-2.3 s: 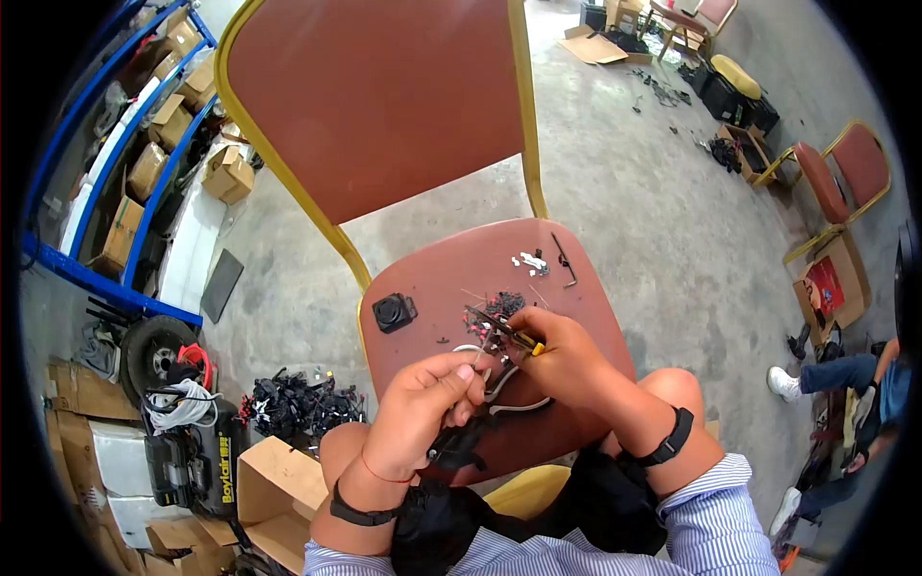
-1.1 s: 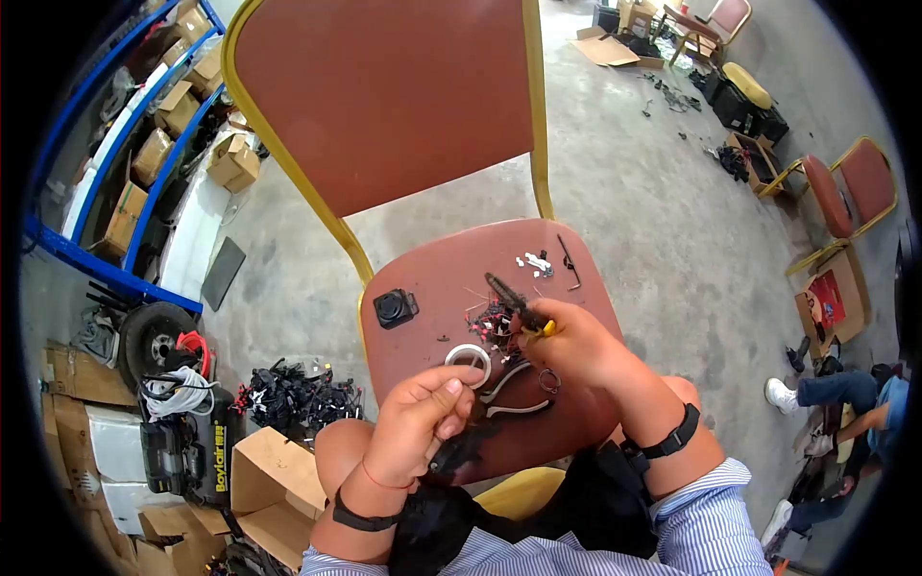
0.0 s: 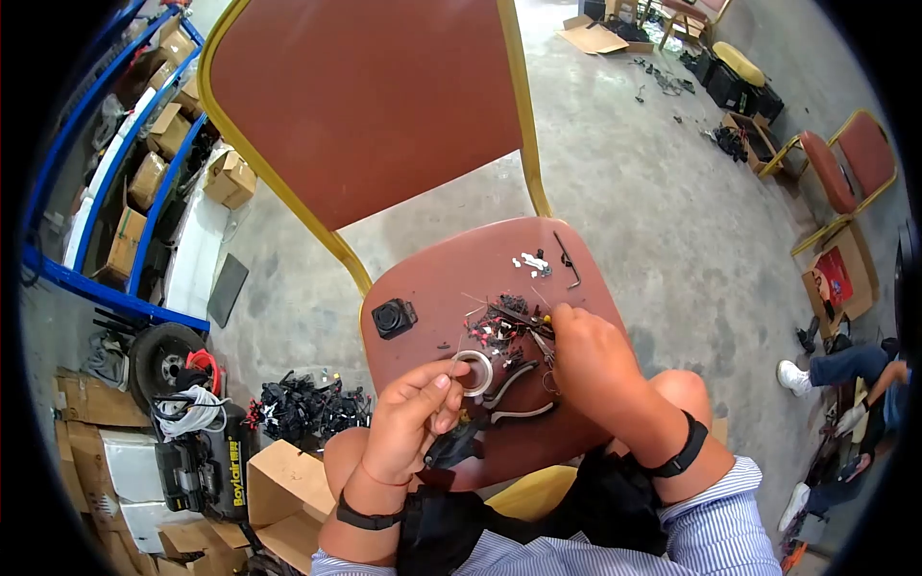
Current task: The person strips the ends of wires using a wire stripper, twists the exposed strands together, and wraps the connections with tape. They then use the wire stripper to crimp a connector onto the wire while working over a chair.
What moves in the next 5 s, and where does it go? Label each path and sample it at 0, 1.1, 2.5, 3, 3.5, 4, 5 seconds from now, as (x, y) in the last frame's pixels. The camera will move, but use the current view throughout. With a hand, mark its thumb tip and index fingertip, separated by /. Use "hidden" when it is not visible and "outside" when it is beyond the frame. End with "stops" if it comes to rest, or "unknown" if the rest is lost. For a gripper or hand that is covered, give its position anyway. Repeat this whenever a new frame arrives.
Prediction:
yellow-handled wire stripper: (536, 325) (531, 315) (496, 363) (493, 365) (492, 365) (490, 367) (495, 376)
left hand: (443, 378)/(465, 367) (434, 376)/(456, 368) (457, 387)/(467, 373) stops
right hand: (562, 349)/(561, 333) (556, 321)/(551, 287) (528, 374)/(503, 325) (524, 377)/(500, 322) (524, 375)/(499, 323) (523, 375)/(501, 329) (511, 392)/(505, 353)

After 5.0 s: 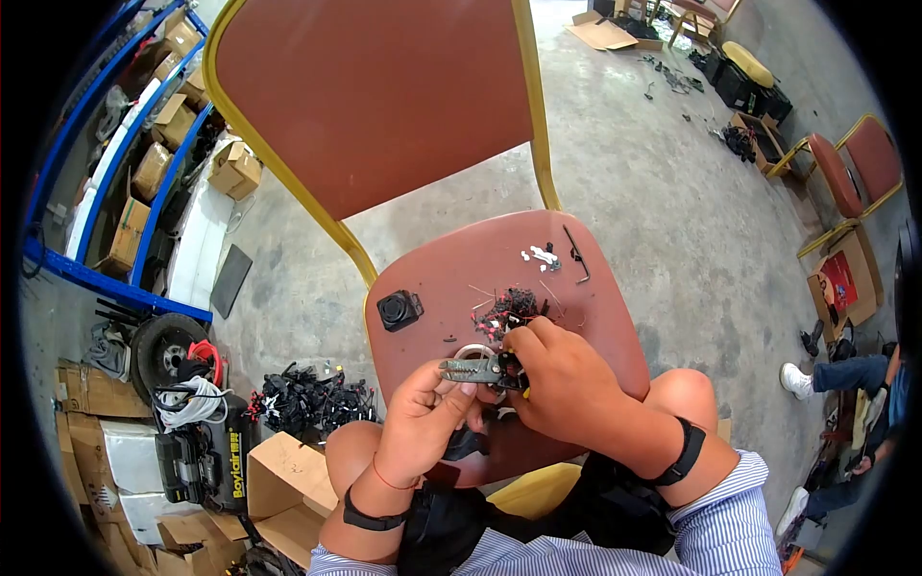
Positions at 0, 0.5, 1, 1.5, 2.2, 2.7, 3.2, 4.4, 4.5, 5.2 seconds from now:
yellow-handled wire stripper: (503, 372) (505, 375) (502, 369) (506, 371) (507, 369) (500, 374) (497, 373) (504, 376) (500, 368) (531, 325)
left hand: (469, 384)/(483, 366) (469, 387)/(484, 376) (471, 384)/(481, 372) (475, 393)/(483, 377) (478, 393)/(486, 379) (475, 391)/(484, 380) (471, 387)/(479, 378) (476, 391)/(488, 383) (475, 383)/(487, 376) (458, 382)/(474, 376)
right hand: (518, 387)/(514, 348) (516, 387)/(522, 357) (527, 370)/(517, 335) (531, 368)/(525, 325) (535, 369)/(525, 329) (525, 378)/(512, 326) (516, 385)/(500, 337) (510, 385)/(509, 365) (509, 364)/(517, 348) (552, 338)/(547, 327)

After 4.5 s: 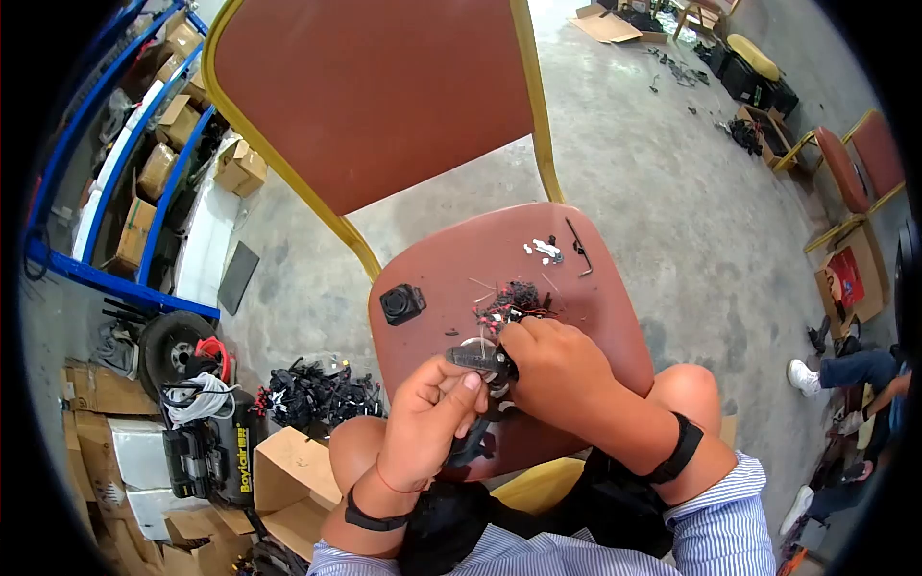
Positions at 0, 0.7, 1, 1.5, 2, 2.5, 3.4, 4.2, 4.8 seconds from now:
yellow-handled wire stripper: (498, 361) (530, 318) (530, 310) (533, 322) (533, 337) (517, 369) (517, 369) (541, 367) (506, 360)
black brake lever with cable: (465, 445) (461, 442) (457, 439) (459, 440) (450, 446) (456, 437) (468, 427) (452, 421) (453, 421)
left hand: (473, 377)/(486, 369) (456, 375)/(473, 370) (455, 375)/(470, 370) (456, 377)/(471, 370) (454, 380)/(468, 371) (459, 379)/(472, 368) (475, 382)/(480, 372) (441, 361)/(449, 354) (444, 366)/(455, 359)
right hand: (509, 357)/(517, 341) (553, 332)/(548, 320) (549, 324)/(549, 317) (548, 319)/(553, 310) (554, 330)/(556, 319) (495, 380)/(491, 349) (499, 336)/(485, 334) (579, 373)/(578, 357) (536, 386)/(511, 361)

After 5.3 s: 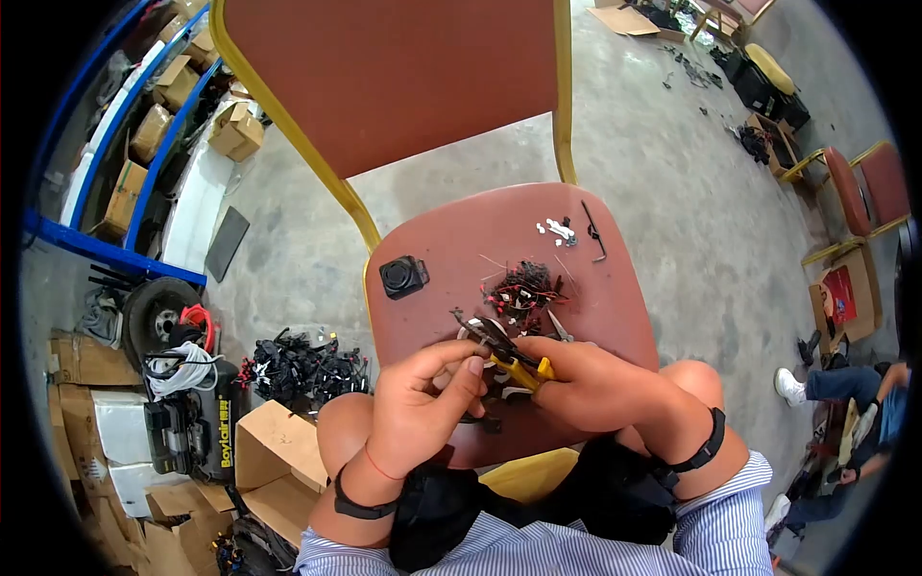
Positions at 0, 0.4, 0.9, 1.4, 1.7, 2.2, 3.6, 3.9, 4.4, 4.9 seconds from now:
yellow-handled wire stripper: (511, 356) (513, 358) (511, 359) (508, 359) (507, 359) (539, 302) (526, 346) (511, 340) stops
right hand: (544, 391)/(512, 351) (537, 388)/(507, 353) (534, 389)/(510, 358) (529, 389)/(511, 361) (531, 389)/(514, 363) (536, 341)/(524, 321) (546, 370)/(512, 320) (546, 365)/(518, 302) stops

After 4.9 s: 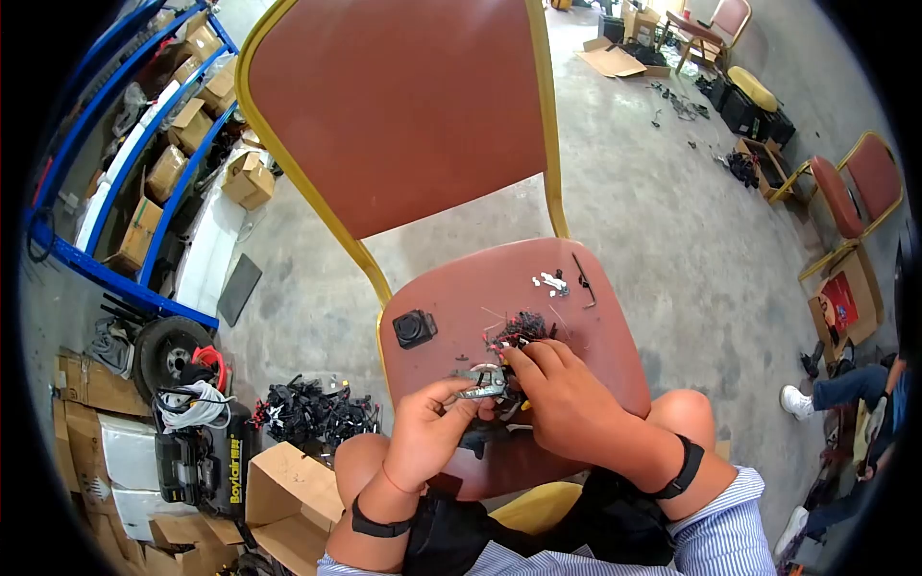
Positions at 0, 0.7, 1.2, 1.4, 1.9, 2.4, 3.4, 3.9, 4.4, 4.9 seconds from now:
yellow-handled wire stripper: (506, 384) (509, 390) (517, 418) (524, 450) (551, 476) (512, 440) (545, 496) (530, 511) (541, 412) (522, 389)
black brake lever with cable: (474, 438) (477, 438) (478, 459) (467, 498) (448, 534) (432, 501) (482, 494) (479, 503) (431, 483) (457, 485)
left hand: (476, 399)/(485, 385) (478, 400)/(488, 395) (480, 420)/(493, 422) (479, 451)/(494, 456) (464, 498)/(491, 505) (426, 479)/(467, 451) (504, 504)/(513, 504) (487, 502)/(496, 514) (450, 495)/(453, 499) (482, 469)/(483, 476)
right hand: (536, 401)/(513, 347) (524, 413)/(515, 374) (529, 440)/(517, 407) (525, 477)/(510, 441) (541, 514)/(521, 472) (506, 479)/(481, 426) (524, 514)/(537, 499) (518, 517)/(527, 502) (510, 425)/(541, 420) (525, 400)/(522, 376)

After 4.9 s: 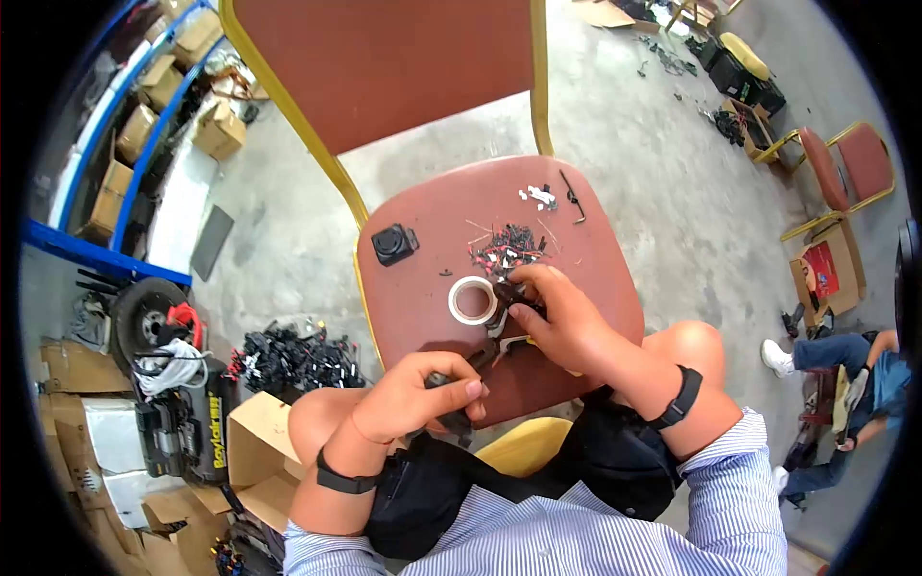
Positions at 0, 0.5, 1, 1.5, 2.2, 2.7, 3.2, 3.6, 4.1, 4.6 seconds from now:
yellow-handled wire stripper: (514, 300) (518, 329) (539, 337) (562, 318) (535, 272) (518, 291) (514, 293) (514, 301) (516, 325) (526, 351)
black brake lever with cable: (448, 408) (497, 402) (435, 339) (446, 298) (455, 313) (479, 327) (477, 328) (479, 331) (475, 339) (473, 357)
left hand: (476, 388)/(476, 397) (529, 363)/(532, 367) (429, 287)/(445, 291) (443, 266)/(457, 254) (458, 279)/(475, 267) (486, 300)/(497, 294) (483, 297)/(498, 289) (482, 305)/(498, 299) (484, 316)/(489, 312) (495, 351)/(492, 348)
right hand: (518, 311)/(514, 285) (529, 301)/(529, 297) (544, 319)/(570, 286) (569, 325)/(556, 309) (554, 299)/(525, 249) (542, 308)/(527, 254) (540, 306)/(523, 263) (524, 319)/(529, 290) (531, 338)/(523, 319) (514, 376)/(520, 353)

